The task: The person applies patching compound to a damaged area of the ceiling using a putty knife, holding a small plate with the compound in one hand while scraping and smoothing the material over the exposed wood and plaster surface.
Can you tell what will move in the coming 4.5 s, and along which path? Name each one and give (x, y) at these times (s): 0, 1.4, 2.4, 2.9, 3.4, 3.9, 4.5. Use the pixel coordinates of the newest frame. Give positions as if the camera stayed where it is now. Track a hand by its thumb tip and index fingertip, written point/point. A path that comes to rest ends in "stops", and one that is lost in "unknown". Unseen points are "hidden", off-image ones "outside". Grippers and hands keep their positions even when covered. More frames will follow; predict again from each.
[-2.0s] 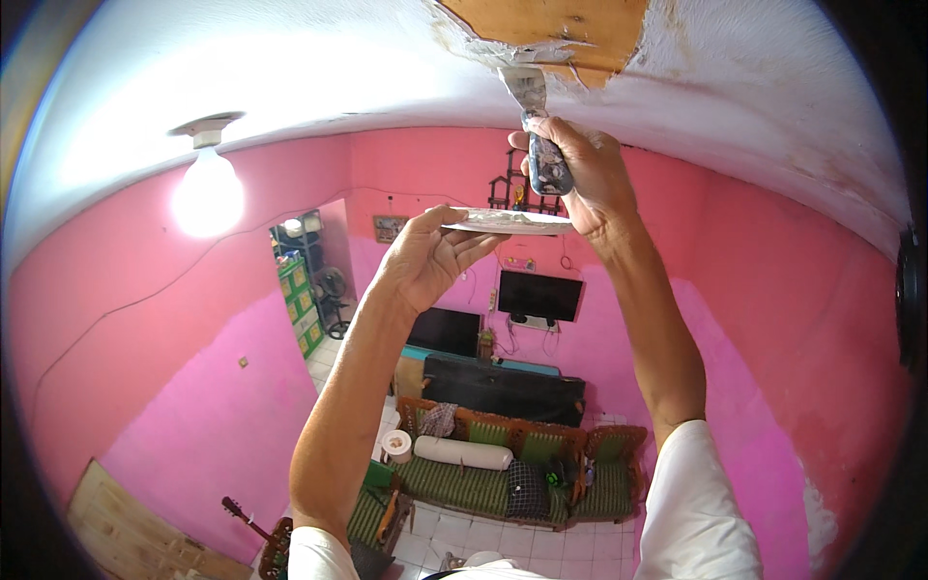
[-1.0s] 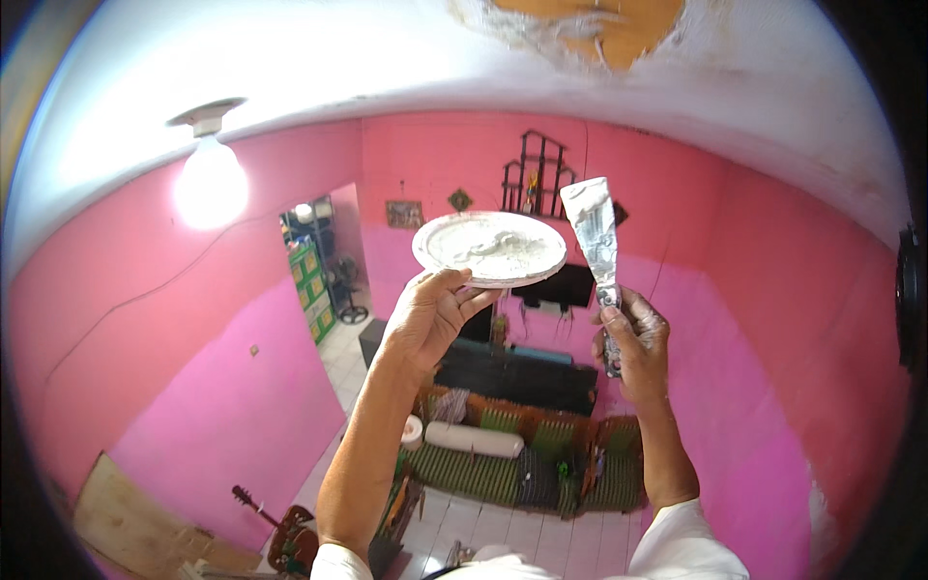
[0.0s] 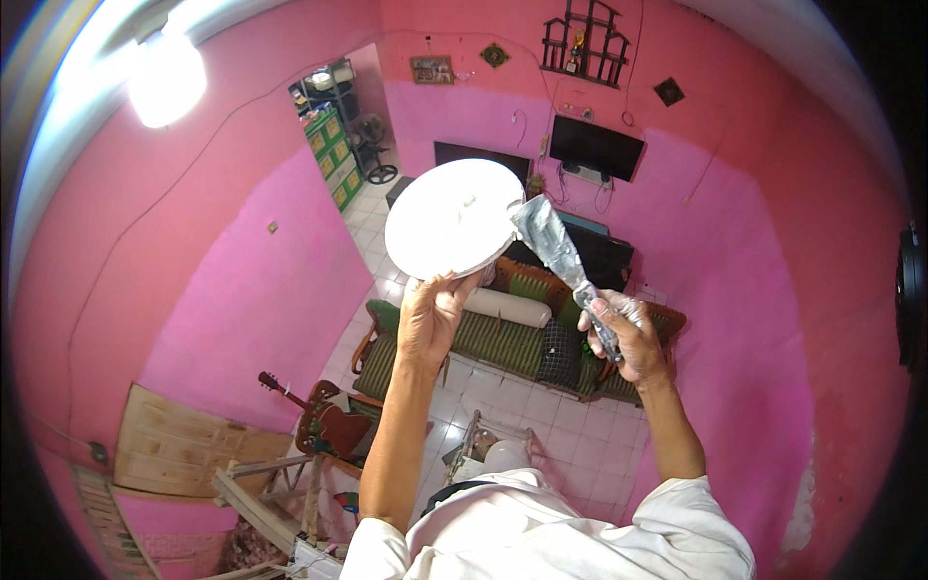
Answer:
round white plate of patching compound: (454, 219) (461, 236) (458, 236) (457, 233) (459, 246) (474, 281) (472, 295)
metal putty knife with dark handle: (574, 277) (542, 285) (536, 281) (530, 273) (547, 271) (558, 265) (559, 311)
left hand: (448, 273)/(444, 252) (460, 270)/(457, 261) (467, 272)/(460, 260) (479, 279)/(467, 261) (446, 299)/(448, 274) (420, 306)/(441, 288) (427, 312)/(446, 300)
right hand: (599, 301)/(582, 300) (552, 303)/(546, 304) (549, 297)/(546, 302) (538, 292)/(532, 297) (563, 286)/(556, 285) (581, 277)/(581, 267) (586, 316)/(583, 305)

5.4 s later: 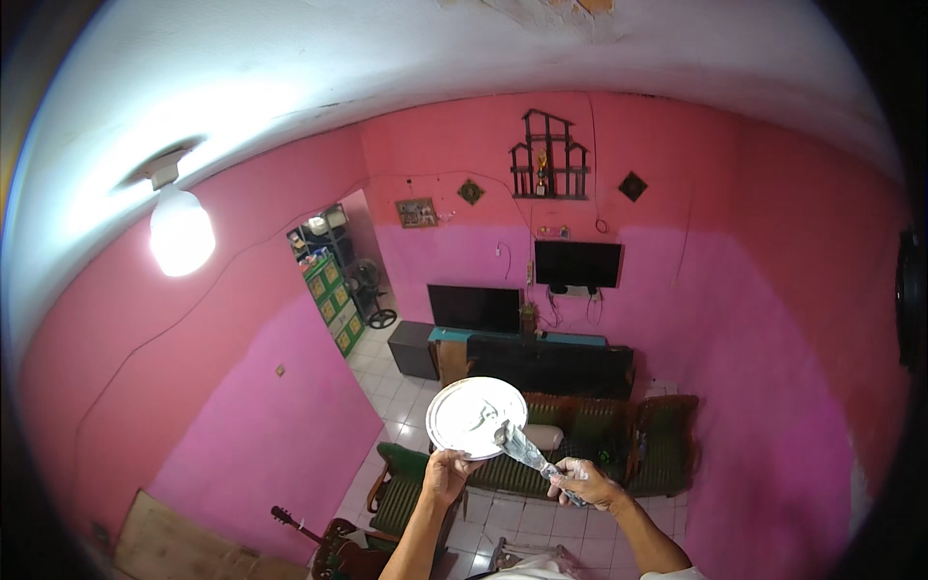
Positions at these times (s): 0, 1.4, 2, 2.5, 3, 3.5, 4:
round white plate of patching compound: (476, 418) (627, 101) (622, 131) (620, 141) (637, 144) (648, 142) (643, 137)
metal putty knife with dark handle: (539, 463) (693, 33) (696, 68) (656, 40) (721, 87) (710, 49) (803, 64)
left hand: (460, 453)/(468, 437) (554, 71)/(589, 91) (565, 104)/(592, 118) (561, 117)/(592, 135) (568, 112)/(604, 133) (576, 106)/(613, 127) (561, 89)/(611, 119)
right hand: (552, 479)/(551, 479) (715, 26)/(691, 38) (717, 59)/(698, 68) (673, 33)/(656, 38) (756, 79)/(729, 91) (741, 31)/(712, 46) unknown

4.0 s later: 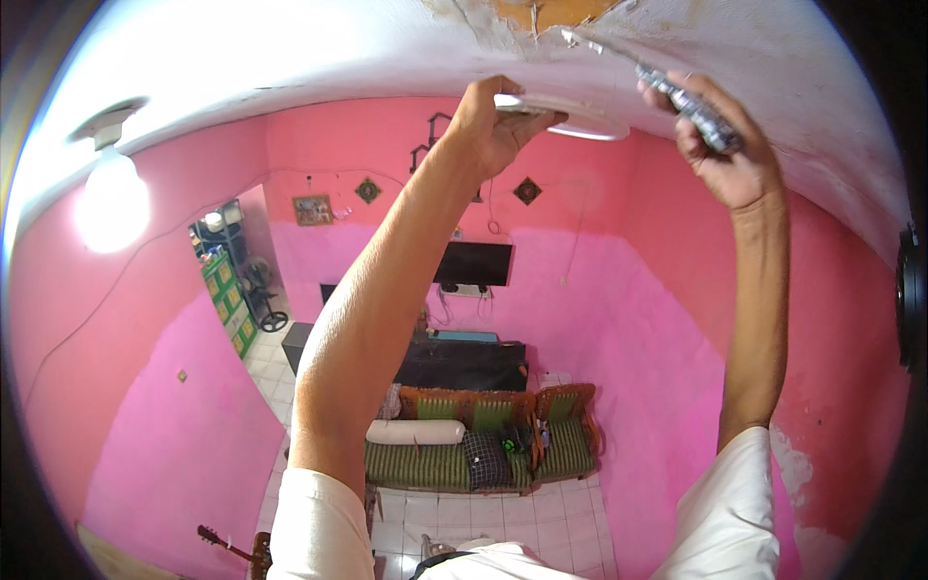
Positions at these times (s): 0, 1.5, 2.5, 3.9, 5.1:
round white plate of patching compound: (560, 116) (571, 154) (536, 200) (557, 191) (549, 216)
metal putty knife with dark handle: (650, 78) (660, 101) (578, 85) (655, 102) (651, 151)
left hand: (519, 84)/(539, 106) (520, 127)/(544, 150) (486, 184)/(510, 196) (498, 163)/(526, 184) (497, 206)/(520, 209)
right hand: (691, 78)/(657, 73) (682, 102)/(653, 108) (580, 82)/(569, 88) (677, 142)/(685, 144) (672, 187)/(662, 204)

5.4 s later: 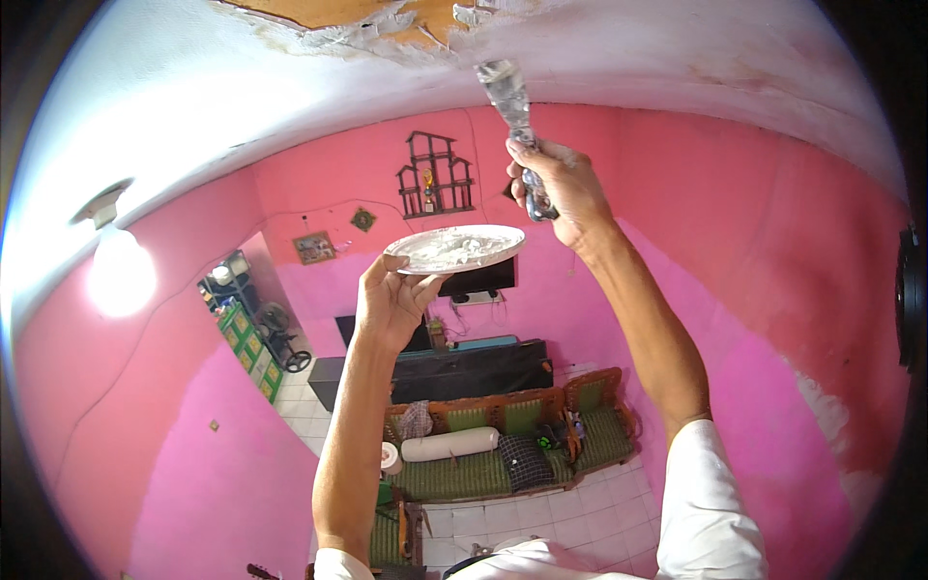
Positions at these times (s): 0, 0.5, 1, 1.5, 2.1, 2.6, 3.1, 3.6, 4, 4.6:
round white plate of patching compound: (454, 249) (428, 269) (426, 273) (431, 280) (433, 282) (430, 285) (438, 278) (430, 282) (431, 286) (429, 291)
metal putty knife with dark handle: (522, 138) (482, 100) (460, 82) (464, 61) (528, 129) (500, 66) (538, 85) (484, 86) (478, 84) (489, 103)
left hand: (400, 257)/(428, 250) (374, 280)/(403, 270) (376, 282)/(403, 272) (380, 285)/(411, 278) (385, 288)/(409, 277) (384, 295)/(406, 284) (392, 289)/(414, 278) (385, 293)/(408, 282) (386, 298)/(407, 286) (386, 303)/(407, 291)
right hand: (515, 145)/(509, 154) (483, 96)/(469, 107) (459, 79)/(447, 93) (465, 45)/(451, 57) (536, 139)/(536, 151) (501, 62)/(502, 67) (538, 81)/(533, 89) (480, 88)/(479, 95) (474, 77)/(470, 87) (487, 106)/(483, 112)

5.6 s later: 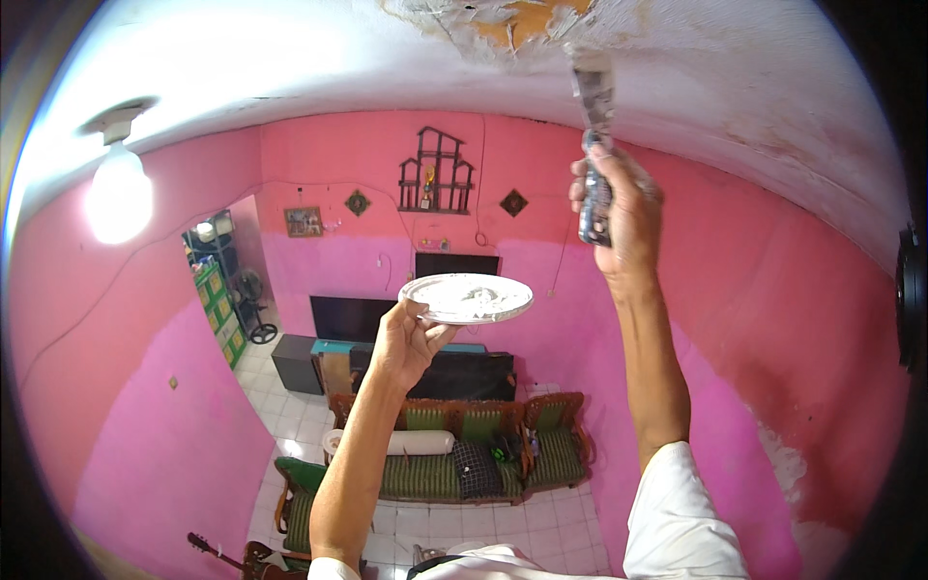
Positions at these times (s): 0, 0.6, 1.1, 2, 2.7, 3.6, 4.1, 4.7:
round white plate of patching compound: (465, 299) (455, 299) (453, 299) (460, 298) (453, 299) (377, 447) (341, 461) (351, 447)
metal putty knife with dark handle: (596, 142) (560, 106) (589, 120) (579, 124) (575, 95) (509, 484) (470, 461) (483, 458)
left hand: (418, 300)/(442, 292) (411, 308)/(430, 296) (409, 306)/(427, 295) (415, 308)/(435, 294) (406, 309)/(425, 297) (354, 484)/(361, 469) (319, 498)/(332, 491) (341, 487)/(343, 479)
right hand: (602, 148)/(588, 152) (560, 104)/(553, 107) (595, 118)/(586, 122) (579, 125)/(572, 130) (575, 91)/(565, 99) (502, 495)/(506, 494) (468, 472)/(472, 468) (479, 473)/(484, 469)

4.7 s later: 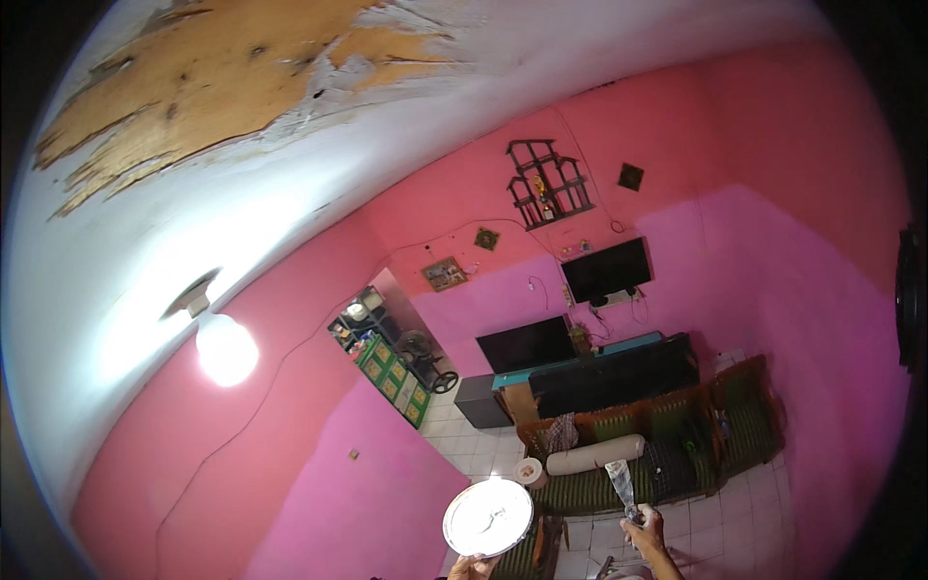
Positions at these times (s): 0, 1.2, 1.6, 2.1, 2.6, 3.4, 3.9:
round white plate of patching compound: (487, 518) (468, 504) (461, 509) (469, 506) (467, 514) (283, 562) (228, 452)
metal putty knife with dark handle: (629, 506) (605, 483) (544, 500) (530, 503) (530, 512) (251, 570) (119, 494)
left hand: (474, 556)/(480, 546) (477, 546)/(472, 521) (470, 552)/(462, 531) (468, 548)/(466, 526) (461, 544)/(465, 527) (233, 537)/(275, 529) (180, 441)/(237, 421)
right hand: (624, 523)/(630, 517) (616, 507)/(620, 488) (568, 509)/(565, 488) (550, 509)/(547, 492) (548, 527)/(548, 508) outside (101, 523)/(89, 516)

